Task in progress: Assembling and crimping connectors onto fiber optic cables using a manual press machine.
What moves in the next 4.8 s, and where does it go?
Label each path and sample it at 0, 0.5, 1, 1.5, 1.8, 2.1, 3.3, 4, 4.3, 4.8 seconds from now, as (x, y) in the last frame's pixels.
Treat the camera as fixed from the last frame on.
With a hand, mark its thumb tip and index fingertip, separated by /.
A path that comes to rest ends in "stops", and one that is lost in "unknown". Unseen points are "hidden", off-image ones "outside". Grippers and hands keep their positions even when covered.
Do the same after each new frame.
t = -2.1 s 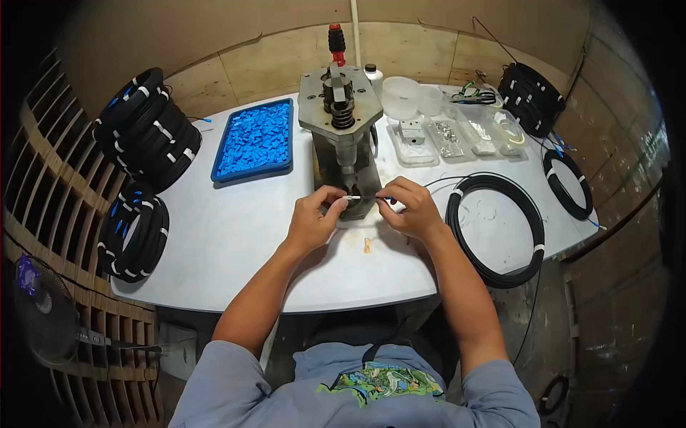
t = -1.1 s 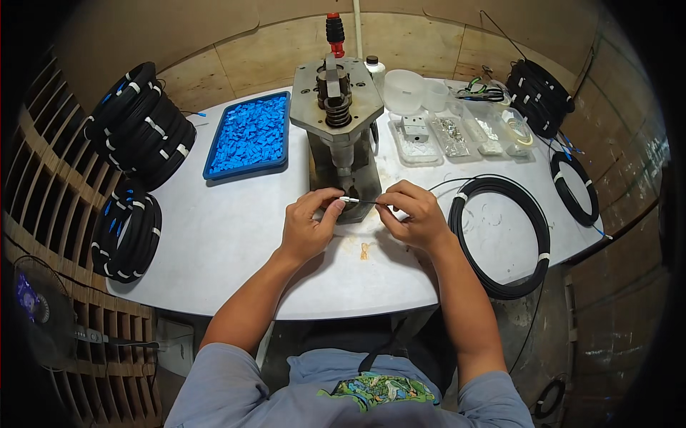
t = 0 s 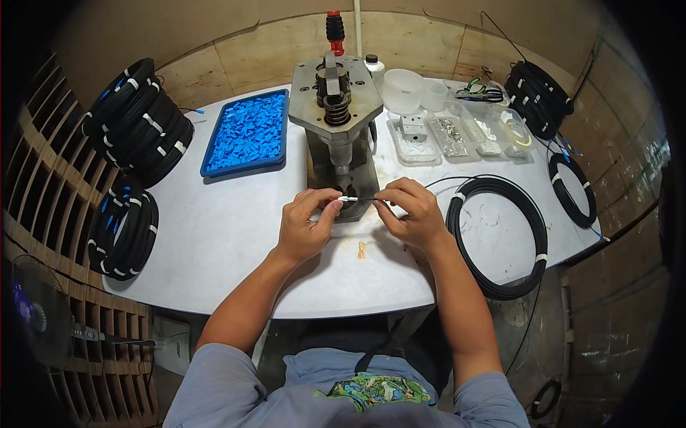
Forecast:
black fiber optic cable with white connector tip: (366, 199) (366, 199) (365, 198) (366, 198) (365, 198) (365, 199) (363, 199) (364, 200) (364, 200) (444, 154)
right hand: (382, 204)/(382, 198) (381, 204)/(382, 199) (381, 203)/(381, 196) (381, 203)/(381, 197) (381, 204)/(381, 198) (380, 203)/(380, 198) (378, 202)/(378, 197) (380, 205)/(380, 200) (381, 204)/(381, 199) (430, 161)/(432, 153)

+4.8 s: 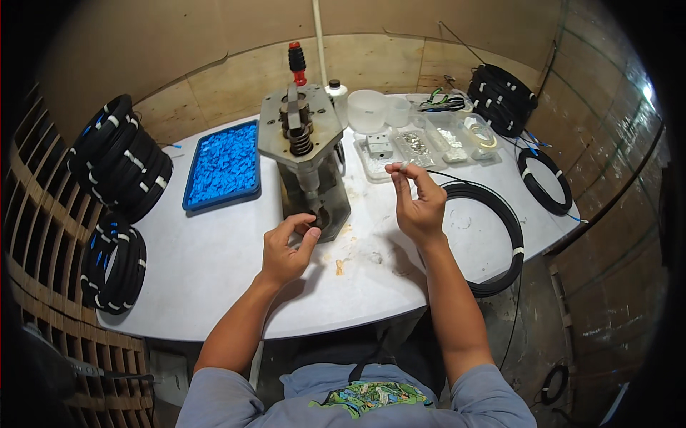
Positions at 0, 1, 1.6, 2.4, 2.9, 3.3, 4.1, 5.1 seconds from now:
black fiber optic cable with white connector tip: (405, 169) (435, 86) (428, 88) (434, 104) (427, 106) stops
left hand: (316, 231)/(312, 220) (423, 117)/(418, 113) (419, 126)/(414, 126) (423, 139)/(420, 138) (424, 142)/(419, 142) stops
right hand: (392, 177)/(393, 170) (434, 94)/(424, 94) (427, 98)/(418, 99) (434, 113)/(426, 118) (428, 116)/(422, 123) stops

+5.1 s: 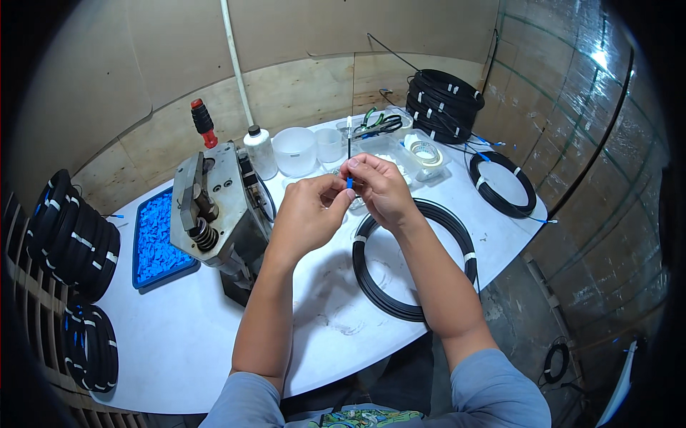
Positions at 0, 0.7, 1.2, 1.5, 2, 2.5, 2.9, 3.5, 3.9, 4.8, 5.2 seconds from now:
black fiber optic cable with white connector tip: (349, 149) (362, 145) (369, 155) (361, 146) (352, 148) (352, 150) (353, 148) (351, 147) (351, 147) stops
left hand: (350, 193)/(345, 192) (348, 191)/(343, 186) (355, 178)/(353, 172) (358, 185)/(359, 184) (351, 183)/(358, 191) stops

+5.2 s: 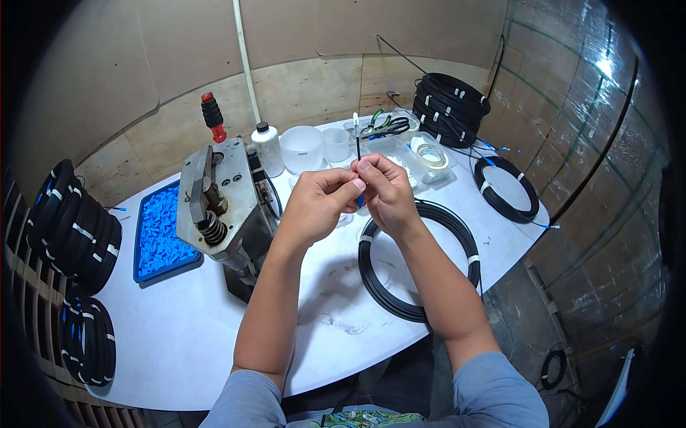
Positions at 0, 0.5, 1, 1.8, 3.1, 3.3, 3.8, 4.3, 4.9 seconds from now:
left hand: (361, 182)/(366, 186) (364, 185)/(365, 187) (362, 184)/(364, 188) (362, 178)/(362, 174) (363, 183)/(359, 190) (362, 182)/(358, 188) (353, 180)/(351, 184) (360, 190)/(357, 193) (362, 190)/(358, 192)
right hand: (364, 162)/(356, 168) (365, 163)/(357, 169) (365, 164)/(355, 166) (365, 170)/(362, 168) (363, 164)/(356, 176) (362, 164)/(355, 176) (356, 163)/(347, 171) (364, 174)/(357, 183) (368, 173)/(360, 174)

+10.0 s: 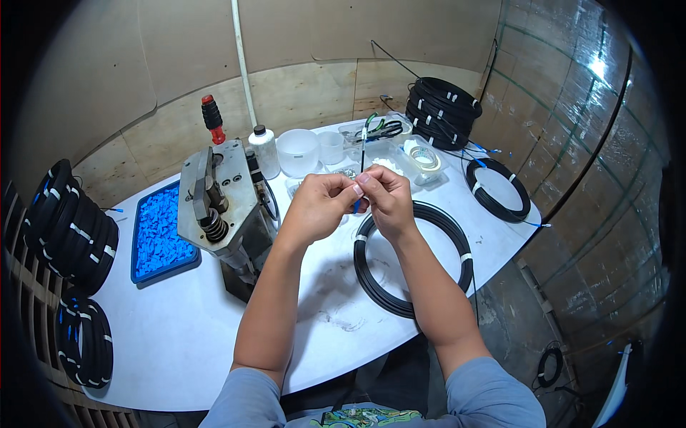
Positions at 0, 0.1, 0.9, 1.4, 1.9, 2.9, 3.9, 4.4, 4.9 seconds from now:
black fiber optic cable with white connector tip: (362, 162) (363, 162) (362, 160) (373, 155) (365, 160) (362, 169) (362, 172) (359, 177) (359, 170)
small blue connector housing: hidden hidden hidden hidden hidden hidden hidden (147, 138) (323, 135)
left hand: (359, 187)/(362, 195) (360, 187)/(362, 195) (361, 188)/(362, 193) (342, 177)/(332, 167) (122, 247)/(113, 239) (168, 247)/(167, 244) (157, 236)/(158, 232) (150, 148)/(151, 130) (314, 143)/(317, 114)
right hand: (363, 175)/(359, 185) (362, 175)/(360, 185) (363, 173)/(359, 185) (372, 168)/(367, 175) (366, 170)/(363, 169) (363, 185)/(362, 189) (364, 187)/(364, 193) (358, 191)/(358, 193) (356, 187)/(350, 187)

